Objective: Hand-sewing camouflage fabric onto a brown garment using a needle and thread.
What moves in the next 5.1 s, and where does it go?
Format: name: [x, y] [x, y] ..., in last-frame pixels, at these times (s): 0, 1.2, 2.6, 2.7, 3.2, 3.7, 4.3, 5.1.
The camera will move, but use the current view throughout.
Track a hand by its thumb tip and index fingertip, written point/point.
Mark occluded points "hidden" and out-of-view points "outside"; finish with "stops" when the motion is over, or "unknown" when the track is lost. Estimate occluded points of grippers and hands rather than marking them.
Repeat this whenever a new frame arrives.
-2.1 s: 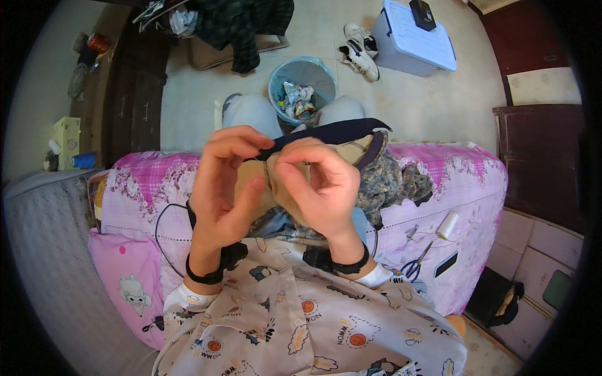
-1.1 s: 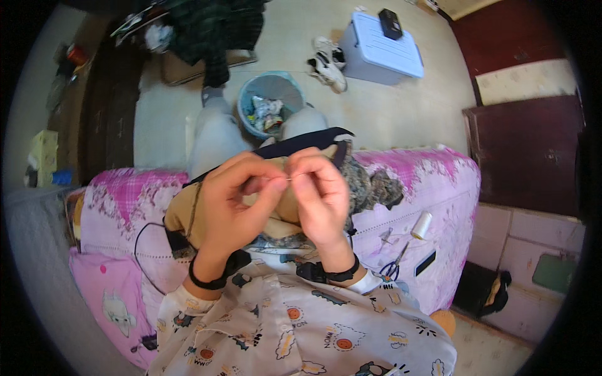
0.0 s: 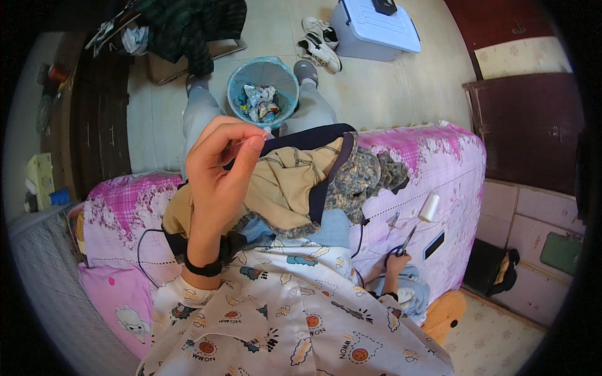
blue-handled scissors: [403, 248] [345, 109] [341, 90] [345, 91] [316, 174] [316, 181] [316, 176] [316, 173]
needle with white thread: [265, 137] [289, 133] [280, 119] [278, 117] [275, 110] [279, 120] stops
left hand: [255, 136]/[258, 133] [276, 137]/[275, 131] [271, 124]/[268, 119] [268, 122]/[266, 118] [260, 119]/[259, 107] [260, 134]/[266, 117] stops
right hand: [396, 250]/[400, 252] [297, 134]/[317, 112] [287, 113]/[307, 103] [295, 112]/[311, 105] [295, 193]/[298, 180] [287, 203]/[301, 193] [289, 193]/[302, 193] [290, 189]/[304, 192]

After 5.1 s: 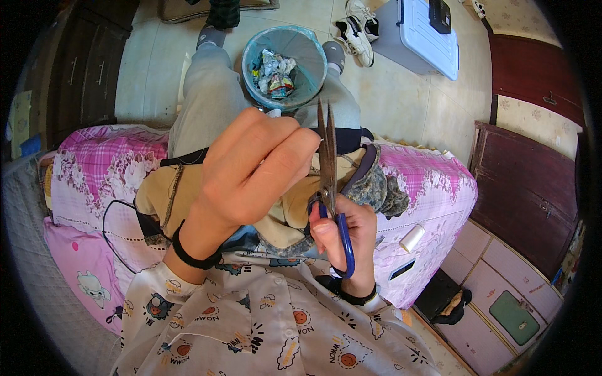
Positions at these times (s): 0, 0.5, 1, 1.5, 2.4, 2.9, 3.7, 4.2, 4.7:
blue-handled scissors: [328, 194] [417, 181] [394, 226] [369, 211] [378, 206] [390, 202] [391, 196] [405, 214] [393, 207]
needle with white thread: [321, 139] [319, 192] [291, 256] [290, 248] [284, 228] [283, 243] [272, 221] [273, 241] [298, 231]
left hand: [290, 142]/[307, 134] [293, 193]/[309, 186] [271, 249]/[279, 257] [260, 252]/[281, 250] [243, 224]/[246, 231] [269, 240]/[267, 236] [241, 225]/[236, 214] [234, 235]/[233, 222] [288, 234]/[290, 222]
right hand: [302, 222]/[313, 222] [313, 208]/[358, 184] [298, 247]/[343, 233] [292, 243]/[332, 224] [316, 217]/[348, 210] [319, 240]/[339, 209] [316, 216]/[341, 202] [321, 245]/[345, 223] [313, 228]/[349, 211]

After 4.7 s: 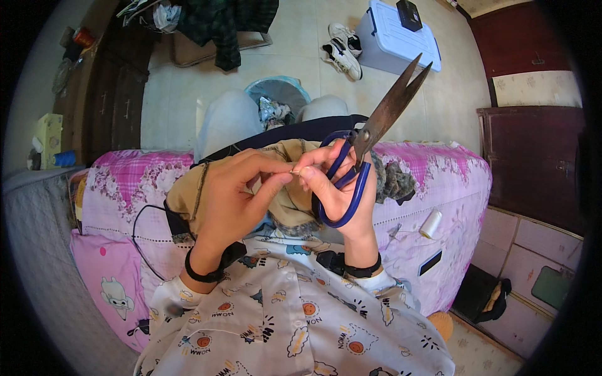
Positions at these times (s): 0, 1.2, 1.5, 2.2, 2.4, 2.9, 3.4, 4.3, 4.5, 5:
blue-handled scissors: [363, 142] [308, 197] [306, 195] [303, 183] [301, 180] [298, 177] [298, 177] [298, 175] stops
needle with white thread: [293, 173] [283, 125] [290, 124] [293, 127] [288, 128] stops
left hand: [286, 177]/[285, 165] [273, 130]/[276, 117] [281, 129]/[283, 116] [283, 137]/[286, 127] [280, 135]/[279, 126] [276, 137]/[275, 134] stops
right hand: [304, 169]/[329, 152] [300, 236]/[293, 225] [291, 229]/[293, 225] [290, 210]/[294, 211] [292, 206]/[296, 208] [294, 202]/[294, 206] [294, 200]/[295, 206] [289, 197]/[294, 207] stops

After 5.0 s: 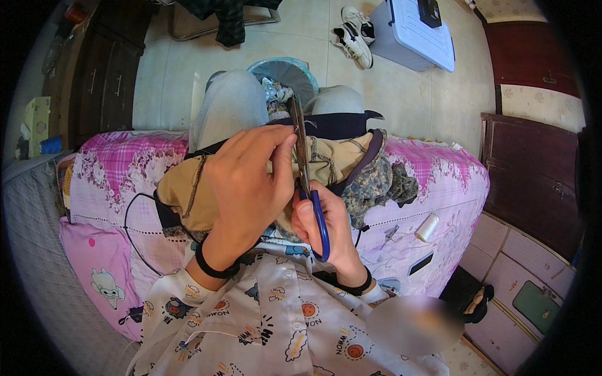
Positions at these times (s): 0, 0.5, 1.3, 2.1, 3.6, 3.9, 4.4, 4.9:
blue-handled scissors: [305, 178] [304, 176] [406, 219] [394, 251] stops
needle with white thread: [296, 130] [295, 130] [287, 137] [308, 207] [276, 160] [271, 161] [287, 154] [310, 138]
left hand: [284, 138]/[287, 133] [286, 138]/[287, 134] [275, 137]/[279, 131] [284, 210]/[297, 200] [111, 159]/[111, 156] [97, 157]/[96, 154] [98, 144]/[98, 141] [96, 137]/[96, 134]
right hand: [293, 200]/[298, 212] [292, 199]/[298, 212] [397, 215]/[401, 219] [310, 214]/[318, 193] [471, 180]/[466, 181] [484, 178]/[478, 181] [494, 183]/[489, 184] [479, 178]/[478, 177]

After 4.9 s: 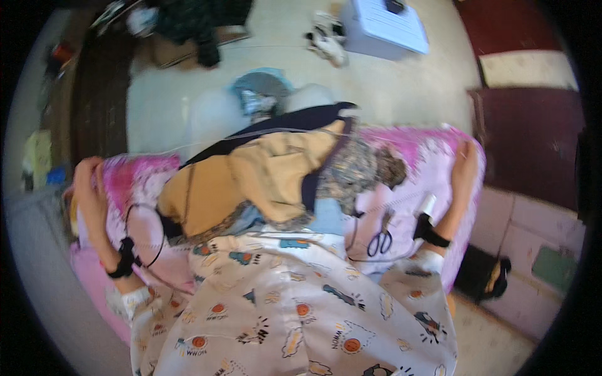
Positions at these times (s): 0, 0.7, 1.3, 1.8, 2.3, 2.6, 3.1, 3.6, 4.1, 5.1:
needle with white thread: [273, 131] [214, 138] [394, 13] [341, 23] [413, 26] [424, 27] [400, 70] [295, 113] [176, 19] [301, 105]
left hand: [96, 165]/[96, 163] [202, 141]/[195, 118] [341, 236]/[338, 200] [339, 217]/[330, 201] [333, 232]/[337, 207] [338, 231]/[339, 203] [292, 152]/[298, 102] [280, 120]/[280, 98] [173, 26]/[192, 19] [289, 102]/[286, 94]
right hand: [459, 140]/[459, 139] [242, 156]/[238, 146] [402, 12]/[387, 11] [345, 22]/[356, 23] [405, 28]/[402, 28] [415, 35]/[412, 35] [400, 72]/[406, 66] [290, 124]/[297, 110] [214, 230]/[209, 200] [307, 154]/[326, 124]

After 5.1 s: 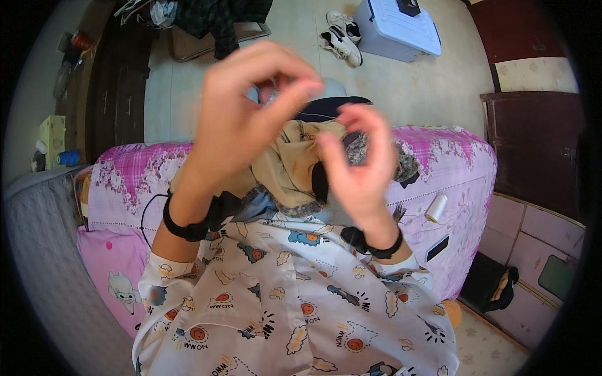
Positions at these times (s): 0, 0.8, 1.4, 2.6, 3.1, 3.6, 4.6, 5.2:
needle with white thread: [320, 83] [377, 144] [327, 160] [320, 184] [323, 171] [321, 177] [320, 173] [328, 169]
brown and camouflage garment: [296, 161] [284, 160] [284, 158] [288, 152] [288, 148] [288, 143] [290, 140] [292, 138]
left hand: [309, 78]/[306, 72] [314, 222]/[314, 203] [297, 191]/[293, 191] [297, 199]/[291, 208] [292, 192]/[305, 182] [304, 178]/[299, 167] [303, 169]/[298, 162] [307, 172]/[302, 162]
right hand: [324, 135]/[343, 107] [382, 148]/[384, 143] [325, 163]/[323, 157] [320, 190]/[317, 178] [320, 177]/[321, 166] [315, 178]/[325, 171] [318, 174]/[326, 168] [322, 172]/[331, 162]

